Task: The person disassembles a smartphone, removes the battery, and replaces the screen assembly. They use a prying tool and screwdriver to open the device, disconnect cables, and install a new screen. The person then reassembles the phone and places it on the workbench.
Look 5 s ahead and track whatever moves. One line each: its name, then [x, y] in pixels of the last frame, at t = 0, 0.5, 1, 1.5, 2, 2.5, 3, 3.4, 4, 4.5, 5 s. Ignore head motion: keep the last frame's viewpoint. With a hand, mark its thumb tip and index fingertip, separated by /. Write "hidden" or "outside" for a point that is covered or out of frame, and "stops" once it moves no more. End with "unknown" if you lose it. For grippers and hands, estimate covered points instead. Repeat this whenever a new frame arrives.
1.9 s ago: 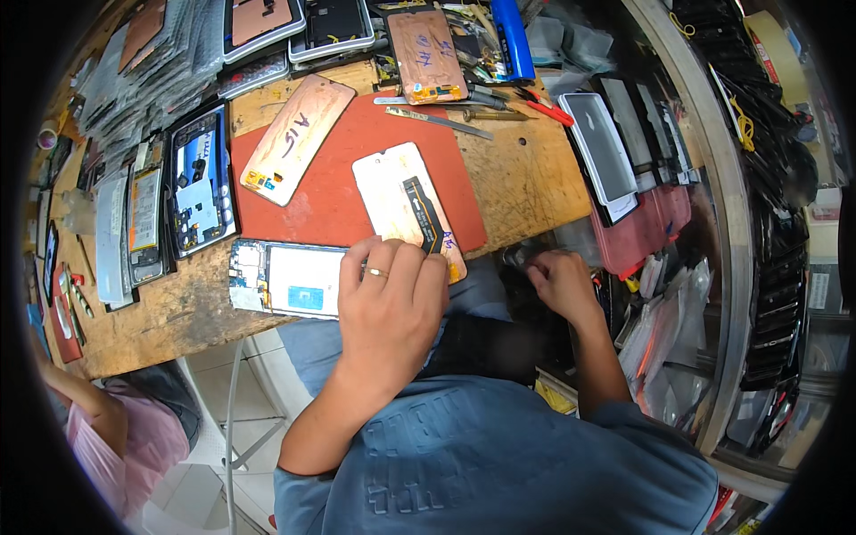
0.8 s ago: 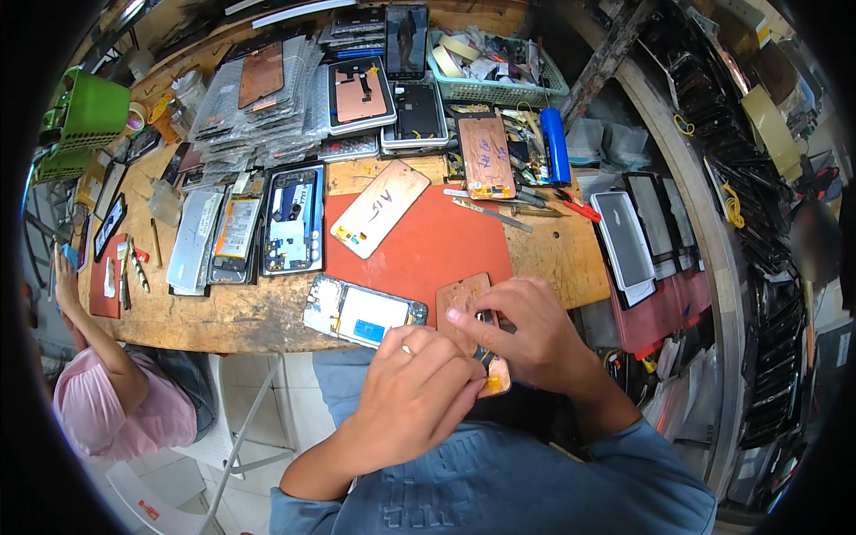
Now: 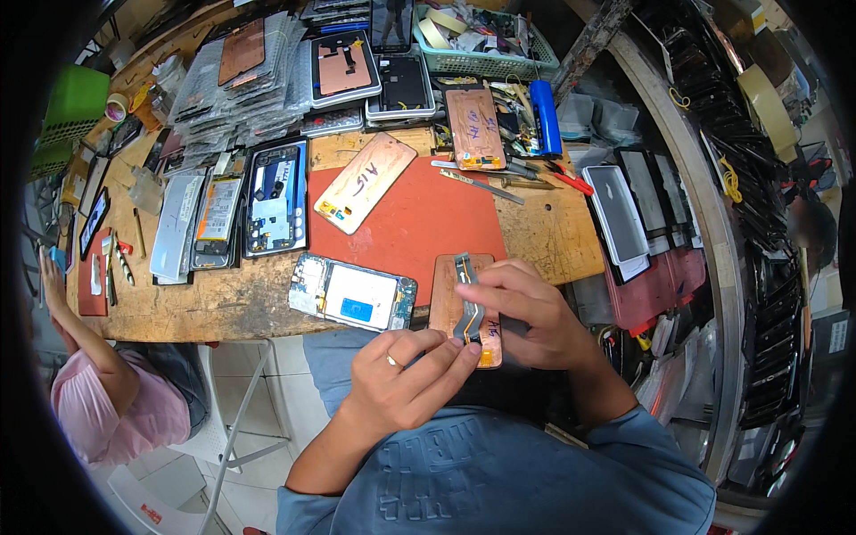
phone screen assembly with black glass, copper back and flex cable: [465, 309] [530, 259] [482, 250] [483, 272] [480, 270] [480, 271] [467, 271] [469, 277] [474, 274] [476, 260] [473, 246]
opened phone body with white battery and blue sticker: [352, 294] [357, 297] [418, 277] [413, 278] [413, 279] [413, 281] [409, 276] stops
left hand: [454, 364]/[473, 347] [347, 334]/[341, 252] [417, 309]/[409, 213] [381, 301]/[386, 274] [394, 306]/[390, 267] [389, 305]/[392, 267] [394, 302]/[391, 271] [389, 300]/[388, 277] [364, 291]/[387, 267] [386, 297]/[396, 282] [372, 309]/[393, 282]
right hand: [488, 330]/[459, 295] [530, 260]/[509, 234] [466, 240]/[450, 248] [434, 270]/[444, 272] [433, 269]/[447, 276] [435, 268]/[441, 274] [435, 274]/[440, 254] [464, 320]/[443, 245] [481, 305]/[447, 239] [473, 291]/[464, 221] [431, 313]/[429, 296]

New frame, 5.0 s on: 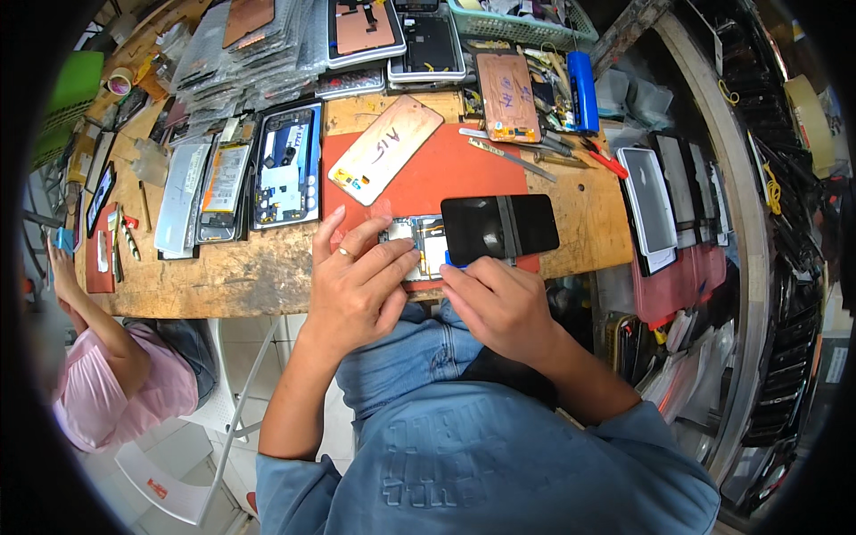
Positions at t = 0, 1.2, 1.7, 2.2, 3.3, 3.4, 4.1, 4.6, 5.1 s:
opened phone body with white battery and blue sticker: [435, 250] [432, 245] [431, 242] [430, 243] [426, 254] [423, 255] [414, 257] stops
left hand: [389, 285]/[413, 257] [418, 283]/[419, 268] [423, 284]/[423, 270] [418, 279]/[417, 268] [410, 288]/[413, 278] [405, 288]/[409, 278] [399, 290]/[399, 281] stops
right hand: [451, 292]/[450, 274] [448, 293]/[446, 281] [441, 283]/[444, 272] [436, 279]/[443, 271] [609, 180]/[606, 178] [597, 181]/[595, 180] [588, 186]/[590, 185] stops

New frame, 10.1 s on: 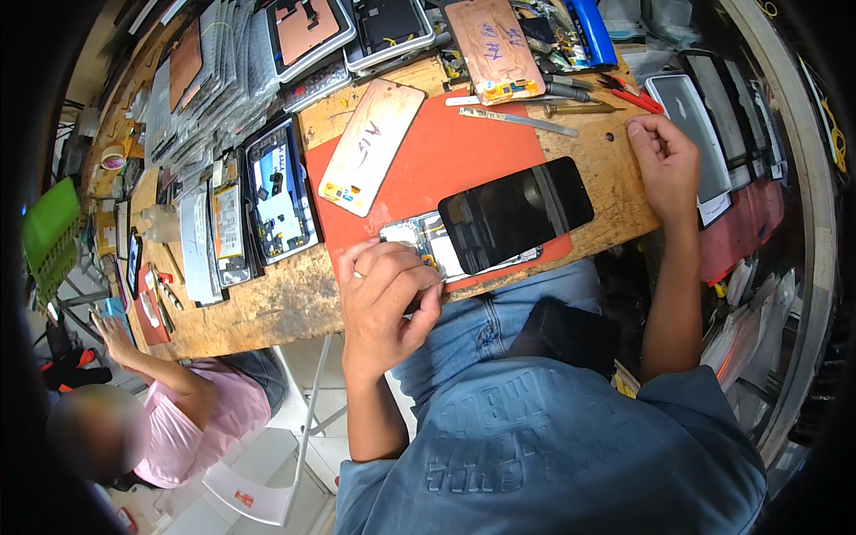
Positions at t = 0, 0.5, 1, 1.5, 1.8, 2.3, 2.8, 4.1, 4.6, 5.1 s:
left hand: [432, 286]/[432, 280] [427, 289]/[429, 282] [425, 290]/[424, 282] [425, 290]/[425, 282] [426, 290]/[427, 283] [426, 291]/[425, 283] [441, 302]/[426, 286] [392, 277]/[406, 248] [361, 277]/[350, 276] [421, 314]/[410, 314]
right hand: [629, 125]/[627, 127] [625, 128]/[623, 128] [623, 126]/[622, 127] [623, 127]/[622, 127] [624, 126]/[623, 128] [623, 127]/[622, 128] [623, 128]/[622, 127] [620, 127]/[619, 128] [622, 120]/[618, 122] [483, 298]/[475, 283]

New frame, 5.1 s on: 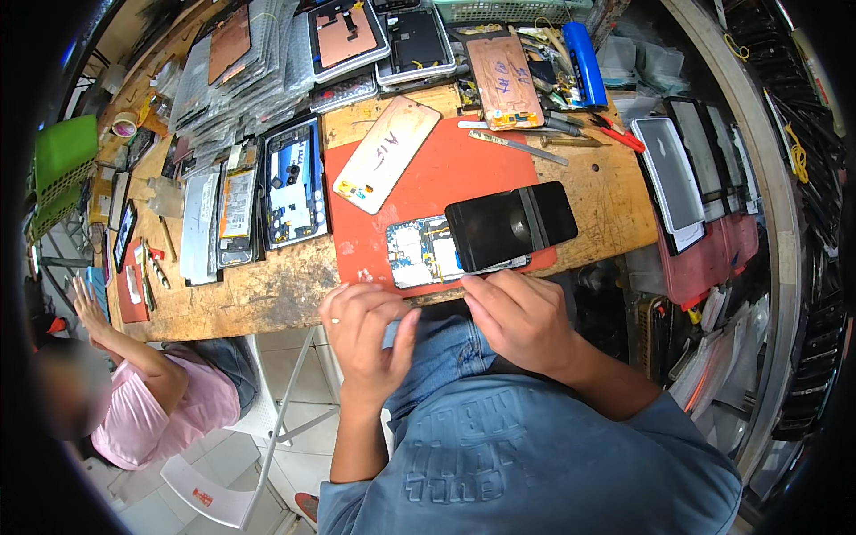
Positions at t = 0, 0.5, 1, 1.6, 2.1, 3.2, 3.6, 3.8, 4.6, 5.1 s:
left hand: [414, 313]/[404, 311] [440, 285]/[438, 272] [439, 279]/[436, 272] [443, 281]/[438, 274] [443, 283]/[439, 274] [428, 284]/[425, 279] [422, 284]/[417, 282] [420, 285]/[413, 284] [412, 286]/[404, 286] [413, 284]/[407, 285]
right hand: [473, 303]/[468, 286] [460, 288]/[458, 274] [456, 284]/[457, 273] [458, 286]/[460, 277] [459, 286]/[458, 275] [448, 291]/[447, 281] [438, 296]/[450, 292] [436, 299]/[450, 297] [430, 305]/[437, 296] [434, 301]/[442, 296]

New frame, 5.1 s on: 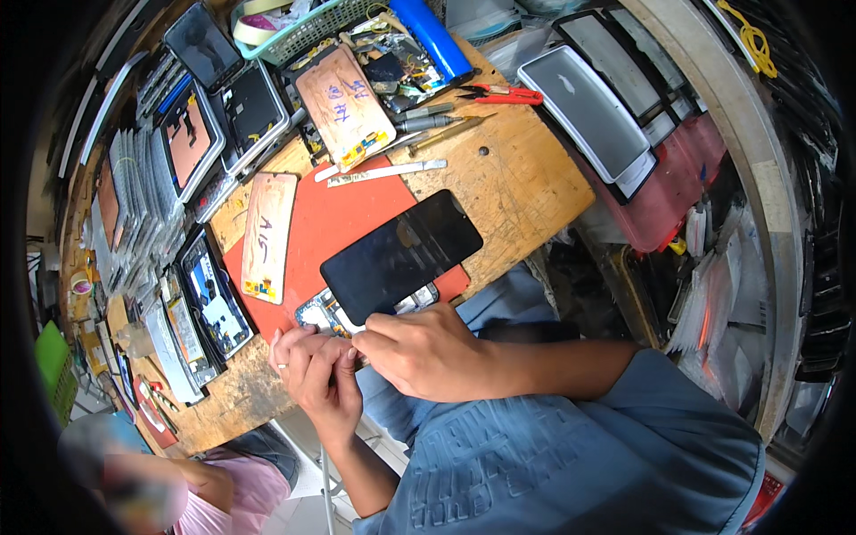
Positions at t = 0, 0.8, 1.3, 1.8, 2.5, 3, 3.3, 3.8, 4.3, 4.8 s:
opened phone body with white battery and blue sticker: [344, 313] [358, 307] stops
left hand: [352, 344]/[346, 348] [363, 340]/[355, 339] [365, 339]/[359, 337] stops

